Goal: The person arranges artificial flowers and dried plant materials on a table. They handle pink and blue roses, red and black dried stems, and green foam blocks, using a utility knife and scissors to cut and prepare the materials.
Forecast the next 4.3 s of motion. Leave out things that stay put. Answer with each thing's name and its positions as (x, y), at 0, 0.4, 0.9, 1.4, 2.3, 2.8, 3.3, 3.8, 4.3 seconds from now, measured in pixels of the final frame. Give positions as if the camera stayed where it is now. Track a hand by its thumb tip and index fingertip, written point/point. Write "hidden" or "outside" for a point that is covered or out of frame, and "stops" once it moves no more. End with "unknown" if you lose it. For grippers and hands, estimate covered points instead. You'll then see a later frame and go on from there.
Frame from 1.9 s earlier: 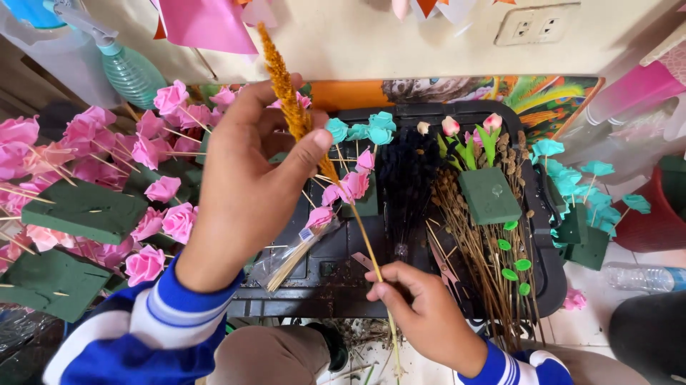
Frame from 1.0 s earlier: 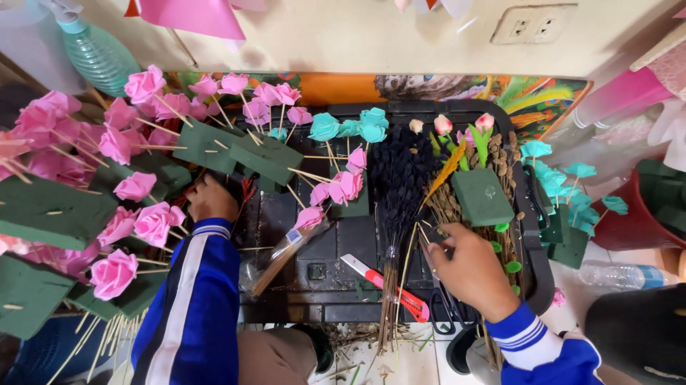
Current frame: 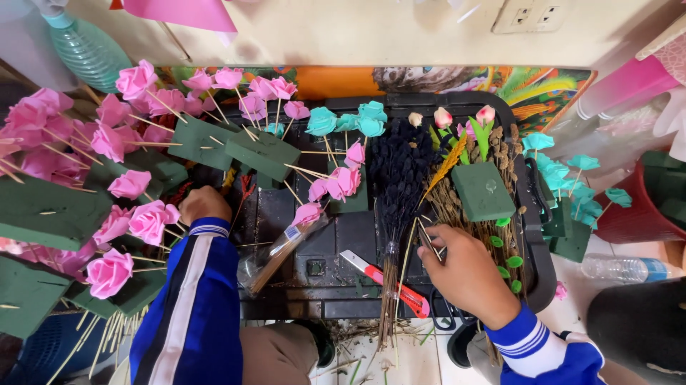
yellow dried grass stem: (228, 180) (231, 198) (229, 204) (223, 209) (273, 144) (421, 176) (457, 161) (454, 176) (454, 176)
left hand: (217, 207)/(211, 203) (226, 216)/(211, 217) (220, 226)/(210, 225) (212, 238)/(196, 221) (259, 162)/(262, 151) (429, 190)/(419, 158) (300, 231)/(292, 233) (228, 186)/(202, 167) (212, 172)/(199, 153)
right hand: (424, 249)/(426, 230) (417, 256)/(420, 237) (411, 262)/(415, 241) (409, 264)/(412, 241) (405, 255)/(404, 237) (394, 280)/(386, 285) (456, 226)/(451, 231) (437, 236)/(443, 225) (432, 242)/(435, 227)

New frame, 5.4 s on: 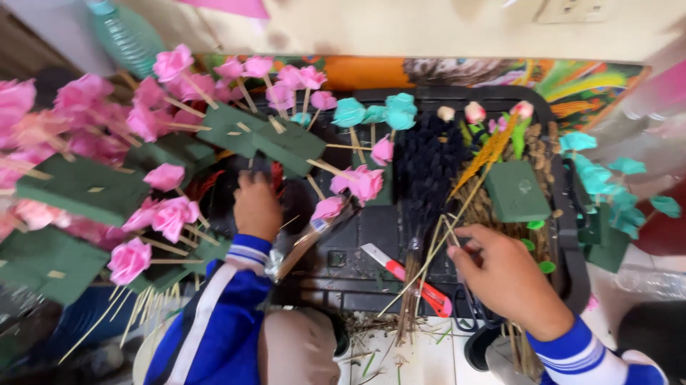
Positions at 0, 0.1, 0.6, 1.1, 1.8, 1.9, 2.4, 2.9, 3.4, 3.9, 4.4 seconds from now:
bunch of red dried grass: (191, 209) (191, 209) (191, 209) (147, 287) (145, 276) (142, 277) (140, 278) (133, 284) (156, 262) (145, 272) (142, 274)
left hand: (270, 199)/(260, 177) (274, 221)/(271, 200) (136, 340)/(108, 327) (170, 311)/(123, 288) (143, 307)/(139, 296) (142, 311)/(138, 299) (132, 331)/(131, 316) (159, 309)/(117, 290) (186, 283)/(172, 281) (148, 315)/(146, 310) (176, 290)/(127, 286)
right hand: (454, 251)/(453, 237) (451, 252)/(451, 238) (282, 353)/(269, 324) (139, 280)/(174, 285) (161, 260)/(184, 256) (161, 258)/(182, 253) (177, 253)/(179, 253) (178, 252)/(189, 249) (173, 250)/(191, 248) (172, 246)/(187, 243) (177, 245)/(192, 242)

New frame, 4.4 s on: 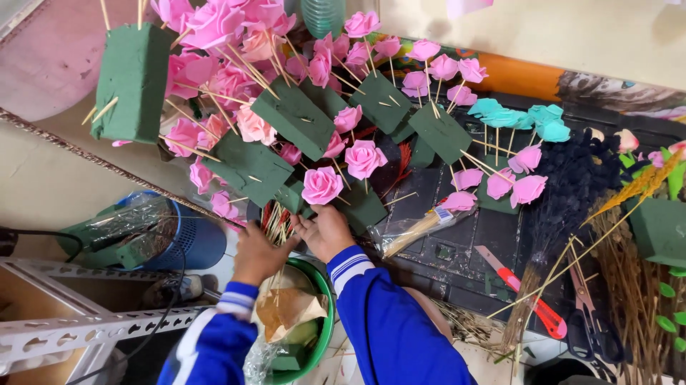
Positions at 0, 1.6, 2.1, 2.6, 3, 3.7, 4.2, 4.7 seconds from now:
bunch of red dried grass: (277, 219) hidden hidden (374, 212) (371, 126) (376, 133) (363, 147) (339, 163)
yellow dried grass stem: hidden hidden hidden hidden hidden hidden (388, 134) (369, 175)
right hand: (312, 200)/(315, 201) (321, 197)/(319, 199) (328, 206)/(329, 222) (400, 204)/(395, 205) (422, 213)/(409, 202) (412, 170)/(403, 165) (394, 150)/(383, 152) (381, 184)/(384, 184)

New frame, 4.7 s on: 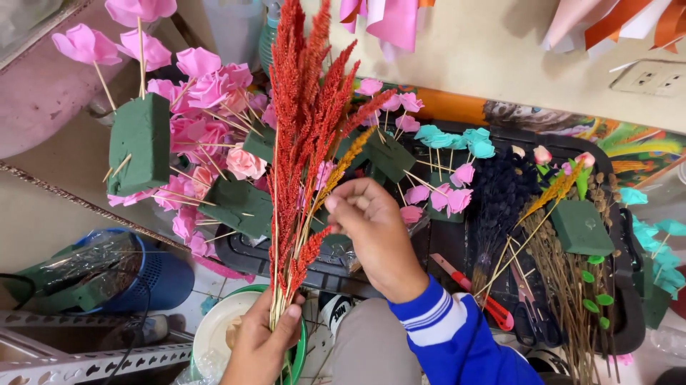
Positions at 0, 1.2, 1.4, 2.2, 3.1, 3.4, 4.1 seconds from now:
bunch of red dried grass: (298, 187) (337, 189) (338, 169) (335, 145) (340, 139) (349, 157) (348, 170)
yellow dried grass stem: (323, 195) (366, 197) (364, 164) (384, 162) (363, 164) (383, 192) (383, 192)
left hand: (296, 306)/(302, 288) (317, 286)/(314, 295) (326, 251)/(321, 261) (336, 201)/(324, 197) (354, 178)/(320, 148) (369, 195)/(333, 155) (373, 291)/(364, 248)
right hand: (330, 201)/(334, 201) (353, 208)/(357, 219) (366, 192)/(353, 179) (379, 176)/(379, 177) (367, 133)/(367, 128) (436, 203)/(424, 185) (531, 279)/(521, 278)

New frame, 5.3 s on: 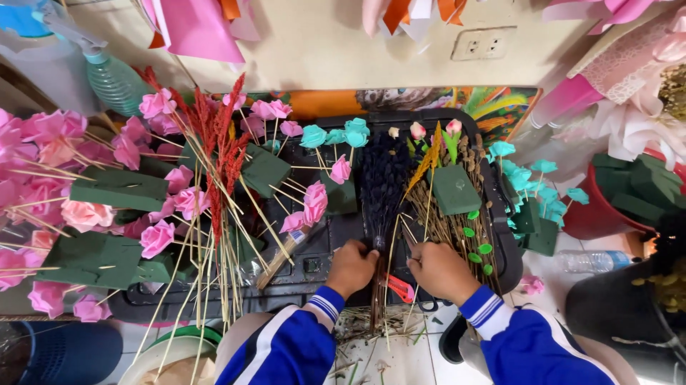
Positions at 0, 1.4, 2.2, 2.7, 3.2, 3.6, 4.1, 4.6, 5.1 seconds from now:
bunch of black dried stems: (382, 201) (395, 148) (390, 146) (409, 132) (390, 128) (388, 125) (358, 118) (356, 117) (368, 117)
red utility knife: (394, 283) (392, 259) (394, 257) (403, 262) (390, 259) (387, 258) (403, 229) (409, 234) (403, 238)
left hand: (376, 252)/(364, 249) (348, 240)/(341, 233) (347, 238)/(340, 236) (371, 223)/(364, 214) (362, 221)/(355, 214) (364, 221)/(358, 215) (352, 217)/(351, 213) (345, 211)/(349, 212) (352, 214)/(355, 216)
right hand: (411, 261)/(414, 262) (387, 289)/(360, 271) (400, 291)/(389, 293) (404, 296)/(393, 285) (385, 277)/(388, 281) (398, 260)/(394, 248) (396, 247)/(403, 243) (406, 250)/(407, 232) (406, 251)/(396, 240)

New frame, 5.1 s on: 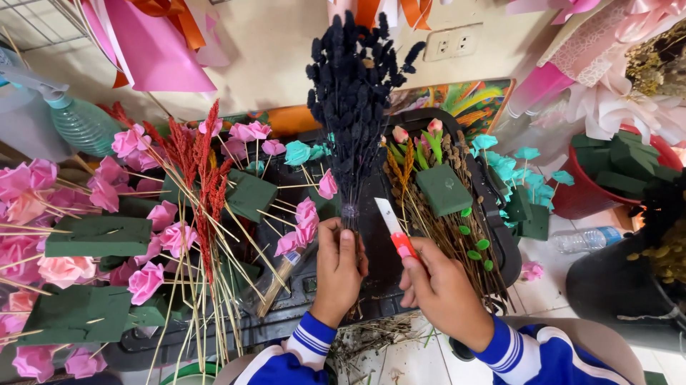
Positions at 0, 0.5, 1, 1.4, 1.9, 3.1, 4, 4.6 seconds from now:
bunch of black dried stems: (352, 130) (354, 132) (357, 137) (355, 135) (346, 130) (327, 130) (324, 130) (324, 140)
red utility knife: (402, 244) (387, 247) (387, 250) (386, 251) (395, 245) (374, 270) (367, 286) (367, 286)
left hand: (348, 230)/(351, 231) (350, 232)/(350, 232) (354, 233)/(355, 233) (353, 232)/(354, 232) (348, 229)/(349, 230) (334, 232)/(337, 229) (330, 234)/(335, 232) (332, 229)/(340, 230)
right hand: (407, 261)/(395, 250) (390, 264)/(386, 226) (393, 267)/(386, 229) (393, 267)/(385, 230) (402, 263)/(394, 229) (377, 264)/(370, 288) (442, 277)/(429, 266) (446, 286)/(433, 267)

